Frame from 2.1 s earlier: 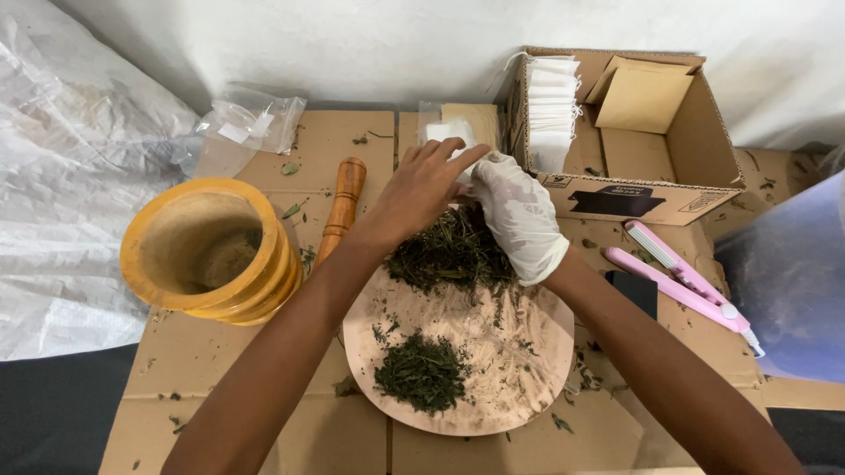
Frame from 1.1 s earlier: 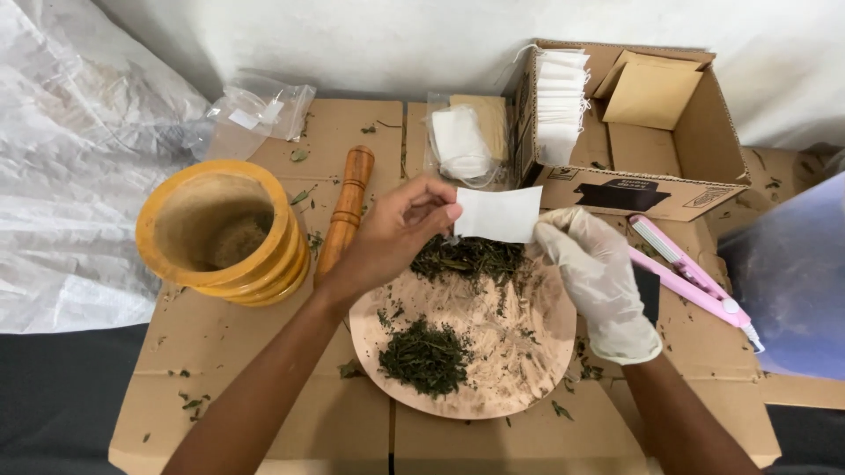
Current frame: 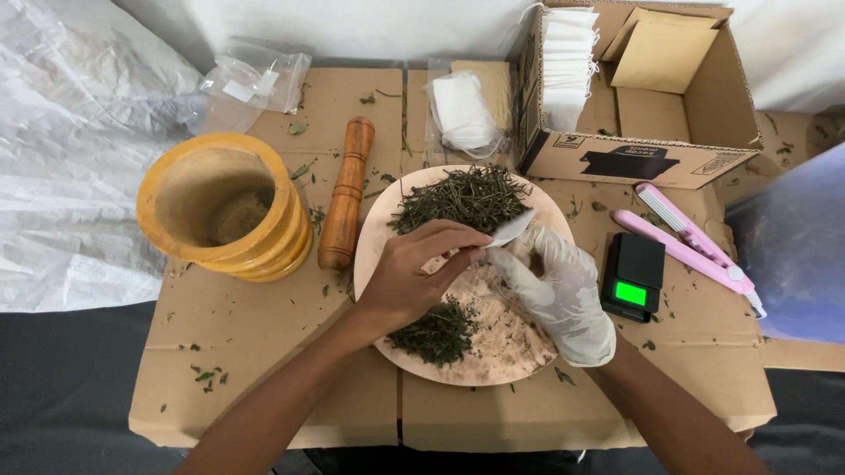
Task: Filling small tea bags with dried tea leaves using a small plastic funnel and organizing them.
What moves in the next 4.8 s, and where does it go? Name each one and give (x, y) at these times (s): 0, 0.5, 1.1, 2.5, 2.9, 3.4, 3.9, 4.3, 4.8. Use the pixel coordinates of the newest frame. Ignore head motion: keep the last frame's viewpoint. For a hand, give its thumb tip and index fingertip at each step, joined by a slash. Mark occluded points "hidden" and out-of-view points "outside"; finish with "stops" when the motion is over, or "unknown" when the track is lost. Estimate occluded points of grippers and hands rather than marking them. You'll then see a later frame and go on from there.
white drawstring tea bag: (508, 231) (487, 244) (481, 219) (483, 225) (481, 235) (489, 231) (475, 223) (477, 245) (485, 248)
left hand: (477, 248)/(493, 239) (470, 238)/(481, 232) (484, 262)/(490, 245) (479, 254)/(486, 239) (480, 248)/(483, 237) (467, 239)/(469, 228) (468, 239)/(471, 226) (480, 242)/(491, 223) (478, 241)/(493, 233)
right hand: (494, 255)/(509, 260) (489, 266)/(492, 268) (483, 270)/(485, 264) (485, 263)/(480, 243) (492, 249)/(497, 235) (483, 255)/(467, 251) (490, 255)/(477, 238) (489, 264)/(488, 240) (489, 261)/(497, 235)

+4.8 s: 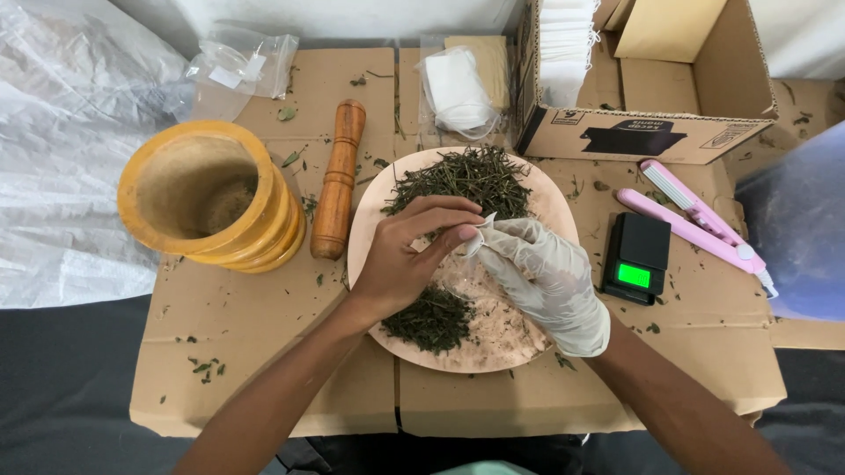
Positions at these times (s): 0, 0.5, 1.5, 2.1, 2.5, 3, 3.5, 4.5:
white drawstring tea bag: (478, 234) (461, 241) (479, 256) (481, 270) (479, 268) (479, 276) (453, 235) (427, 206)
left hand: (470, 226)/(486, 218) (467, 229)/(483, 222) (473, 250)/(489, 246) (483, 262)/(500, 250) (502, 308)/(502, 232) (497, 295)/(499, 254) (470, 250)/(467, 220) (448, 227)/(441, 185)
right hand: (483, 246)/(490, 219) (464, 267)/(471, 232) (467, 283)/(463, 257) (476, 287)/(470, 267) (485, 285)/(475, 269) (487, 299)/(474, 277) (490, 257)/(478, 231) (503, 272)/(487, 264)

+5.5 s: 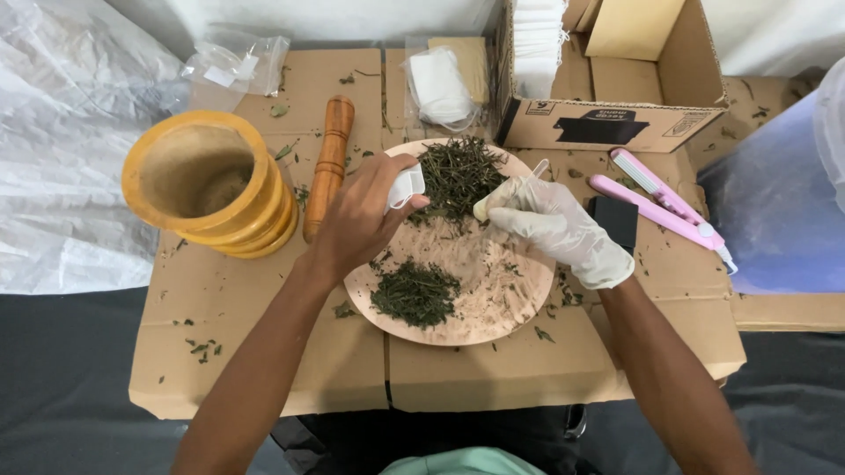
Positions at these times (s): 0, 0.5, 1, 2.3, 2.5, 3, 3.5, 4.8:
white drawstring tea bag: (405, 186) (410, 188) (415, 194) (427, 205) (428, 204) (429, 205) (424, 202) (452, 221)
clear plastic spoon: (508, 195) (492, 233) (494, 220) (520, 195) (491, 222) (482, 223) (508, 207) (485, 214)
left hand: (430, 203)/(417, 168) (433, 207)/(420, 169) (437, 213)/(425, 170) (448, 228)/(438, 182) (448, 227)/(438, 180) (451, 228)/(438, 179) (450, 224)/(434, 174) (463, 239)/(455, 194)
right hand: (485, 219)/(480, 217) (474, 250)/(474, 252) (485, 234)/(482, 235) (493, 211)/(493, 216) (476, 227)/(478, 229) (469, 226)/(468, 230) (502, 203)/(490, 209) (485, 218)/(479, 205)

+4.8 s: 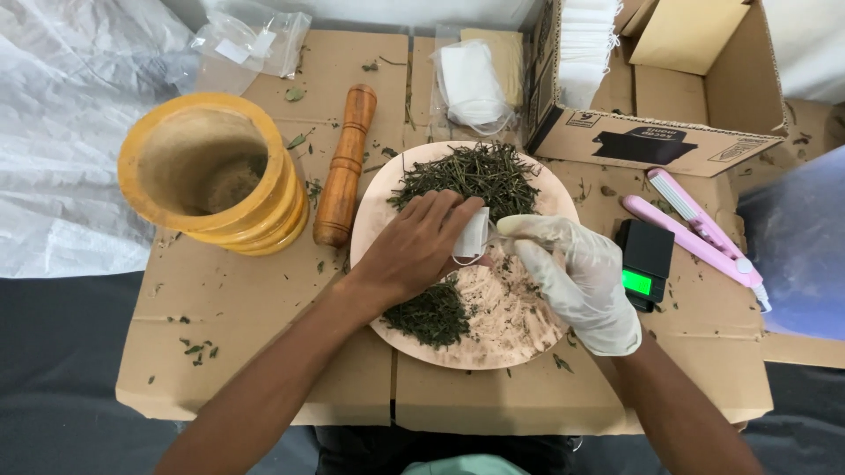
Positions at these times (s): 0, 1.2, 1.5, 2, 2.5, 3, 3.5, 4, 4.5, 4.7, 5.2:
white drawstring tea bag: (471, 234) (471, 233) (474, 254) (478, 247) (449, 212) (448, 213) (453, 223) (455, 223) (436, 208) (438, 224) (442, 230)
clear plastic spoon: (515, 236) (524, 242) (523, 247) (531, 254) (542, 215) (524, 227) (499, 252) (490, 266) (523, 240) (530, 229) (531, 227)
left hand: (482, 255)/(477, 204) (486, 256)/(479, 200) (489, 269)/(486, 220) (493, 267)/(487, 223) (477, 247)/(457, 186) (476, 245)/(455, 186) (483, 255)/(463, 195) (485, 258)/(465, 194) (468, 236)/(446, 183) (472, 231)/(464, 203) (464, 244)/(458, 223)
right hand: (515, 241)/(509, 225) (535, 239)/(527, 235) (514, 242)/(497, 233) (529, 249)/(542, 222) (542, 204)/(538, 207) (512, 233)/(503, 226) (497, 250)/(496, 248) (492, 248)/(488, 255) (528, 220)/(519, 220) (538, 215)/(534, 213) (537, 215)/(532, 214)

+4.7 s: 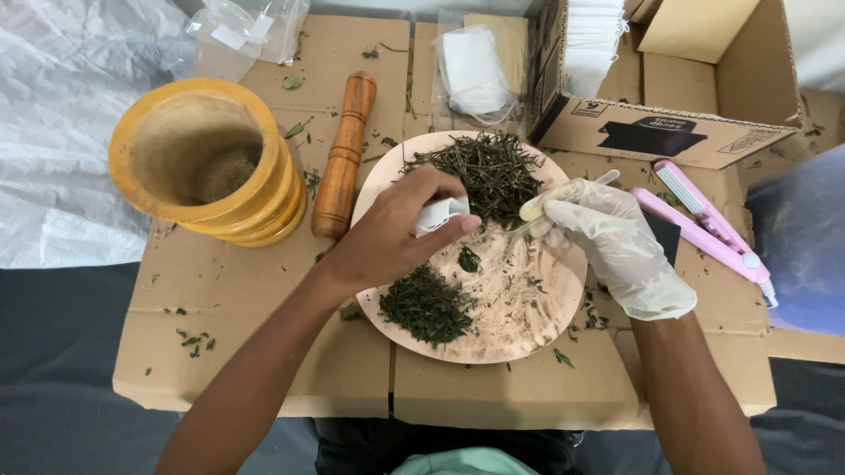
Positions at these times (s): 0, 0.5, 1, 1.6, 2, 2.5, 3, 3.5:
white drawstring tea bag: (441, 214) (444, 220) (445, 221) (452, 230) (442, 215) (432, 193) (455, 221) (457, 231)
clear plastic spoon: (535, 220) (536, 218) (534, 218) (532, 221) (517, 232) (530, 229) (542, 202) (489, 213)
left hand: (476, 221)/(468, 193) (467, 235)/(461, 213) (462, 235)/(463, 214) (467, 240)/(468, 223) (461, 230)/(464, 208) (460, 191)/(442, 166) (473, 221)/(461, 194) (466, 230)/(465, 205)
right hand: (544, 205)/(539, 203) (543, 205)/(537, 204) (544, 205)/(537, 207) (540, 209)/(533, 209) (523, 223)/(513, 223) (536, 213)/(524, 214) (552, 190)/(545, 191) (480, 214)/(473, 205)

